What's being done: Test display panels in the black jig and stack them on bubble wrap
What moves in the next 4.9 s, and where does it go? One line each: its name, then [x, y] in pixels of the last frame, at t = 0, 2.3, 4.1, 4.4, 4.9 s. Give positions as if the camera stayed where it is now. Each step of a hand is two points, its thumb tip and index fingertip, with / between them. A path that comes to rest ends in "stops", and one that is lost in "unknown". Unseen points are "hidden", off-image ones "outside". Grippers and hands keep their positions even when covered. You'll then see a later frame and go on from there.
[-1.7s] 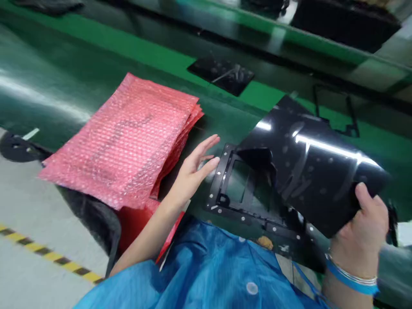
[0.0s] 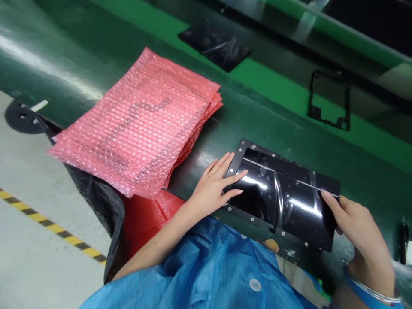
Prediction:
black display panel with silver back: hidden [245, 159] [286, 97] stops
thin black plastic frame: [330, 100] [330, 100] [330, 100] [314, 35] hidden
left hand: [240, 191]/[245, 174] [258, 122]/[246, 131] unknown

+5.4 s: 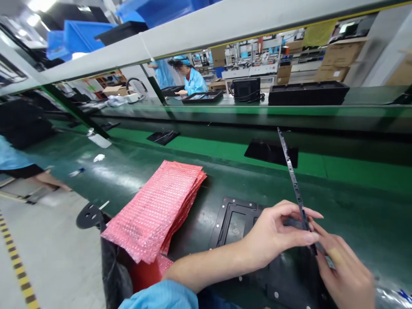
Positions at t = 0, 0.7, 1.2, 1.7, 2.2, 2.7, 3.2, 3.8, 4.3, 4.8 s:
black display panel with silver back: hidden hidden [165, 204] [165, 204] [172, 199] [157, 191] [239, 224] [244, 219] [248, 219] [295, 211]
thin black plastic frame: [296, 189] [282, 247] [290, 253] [296, 254] [292, 250] stops
pink bubble wrap sheet: [153, 209] [161, 205] [156, 296] hidden hidden hidden hidden hidden hidden hidden
left hand: [326, 245]/[322, 220] [145, 201]/[142, 200] [143, 259]/[142, 264] [141, 207]/[138, 200] [156, 195]/[147, 194] [146, 203]/[136, 201] [226, 223]/[222, 212] [230, 219]/[226, 204] [236, 218]/[234, 203] [222, 213]/[225, 187]
right hand: [316, 246]/[307, 232] [313, 252]/[311, 258] [313, 264]/[326, 286] [311, 263]/[336, 295] [303, 260]/[331, 288] [309, 238]/[318, 256] [278, 227]/[274, 222] [324, 242]/[327, 248] [352, 261]/[359, 252] [307, 234]/[296, 220]

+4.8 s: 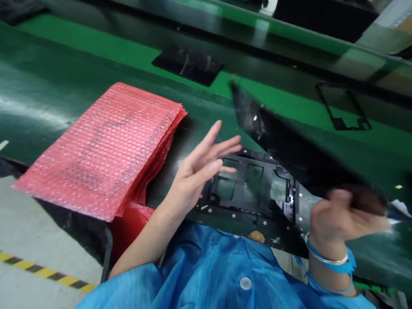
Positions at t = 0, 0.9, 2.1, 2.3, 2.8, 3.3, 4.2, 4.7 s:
black display panel with silver back: [303, 159] [270, 190] [266, 188] [252, 184] [249, 181] [255, 181] [283, 175] [285, 142]
left hand: [224, 162]/[223, 126] [217, 195]/[216, 161] [220, 193]/[224, 173] [218, 190]/[222, 172] [283, 236]/[293, 213] [277, 189]/[284, 170] [227, 141]/[220, 146] [202, 127]/[201, 131]
right hand: [329, 183]/[318, 169] [292, 180]/[297, 179] [286, 178]/[301, 196] [290, 175]/[306, 195] [287, 165]/[306, 171] [297, 159]/[304, 171] [315, 158]/[308, 177] [318, 161]/[296, 183]

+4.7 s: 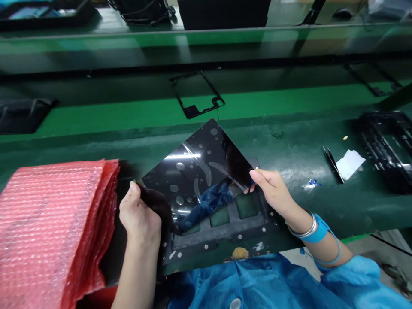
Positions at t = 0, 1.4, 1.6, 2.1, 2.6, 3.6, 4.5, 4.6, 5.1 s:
black display panel with silver back: [196, 176] [246, 83] stops
black display panel with silver back: hidden hidden hidden hidden hidden [44, 241] [58, 230] [59, 229] [16, 230]
thin black plastic frame: [197, 94] [197, 94] [164, 84] [218, 17] [272, 132] [216, 213] [221, 209] stops
pink bubble wrap sheet: [45, 236] [45, 236] [45, 236] [45, 236] [45, 236] outside hidden hidden hidden
left hand: [137, 179]/[138, 183] [220, 99]/[215, 96] [197, 105]/[187, 94] [225, 109]/[212, 81] [253, 212]/[250, 158] outside [6, 241]/outside outside outside
right hand: [249, 170]/[248, 192] [273, 164]/[268, 152] [270, 166]/[260, 159] [268, 165]/[263, 150] [272, 185]/[265, 182] [259, 206]/[258, 208] [254, 186]/[277, 200] [259, 180]/[278, 196] [261, 177]/[267, 187]

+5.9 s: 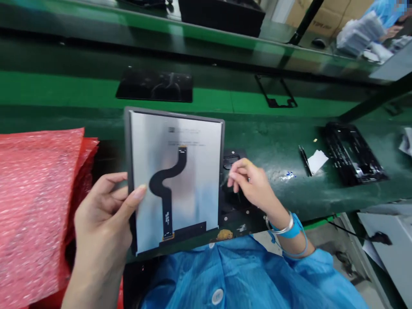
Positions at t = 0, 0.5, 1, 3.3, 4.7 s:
black display panel with silver back: [175, 180] [182, 179] hidden [211, 188] [205, 189]
left hand: [153, 190]/[131, 177] [161, 185]/[153, 164] [137, 212]/[128, 155] [237, 226]/[242, 201] [157, 164]/[159, 167]
right hand: [235, 172]/[237, 174] [278, 176]/[282, 167] unknown

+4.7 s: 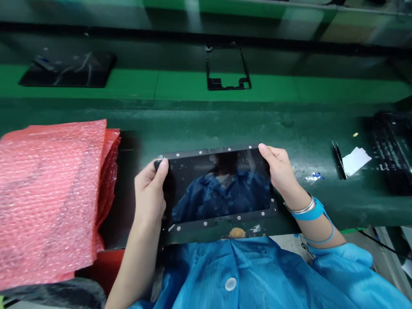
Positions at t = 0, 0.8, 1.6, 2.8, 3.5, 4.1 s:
black display panel with silver back: [218, 185] [219, 136] [227, 88] stops
thin black plastic frame: [228, 68] [228, 68] [228, 68] [254, 128] [230, 193] [228, 195]
pink bubble wrap sheet: [48, 202] [48, 202] [48, 202] [48, 202] outside hidden
left hand: [169, 158]/[171, 161] [177, 137]/[176, 136] [223, 78]/[215, 65] [215, 225]/[228, 176] outside/[5, 296] outside
right hand: [257, 145]/[258, 162] [276, 139]/[273, 149] [285, 147]/[280, 136] [273, 169]/[266, 168] [262, 186]/[264, 194] [256, 189]/[269, 198]

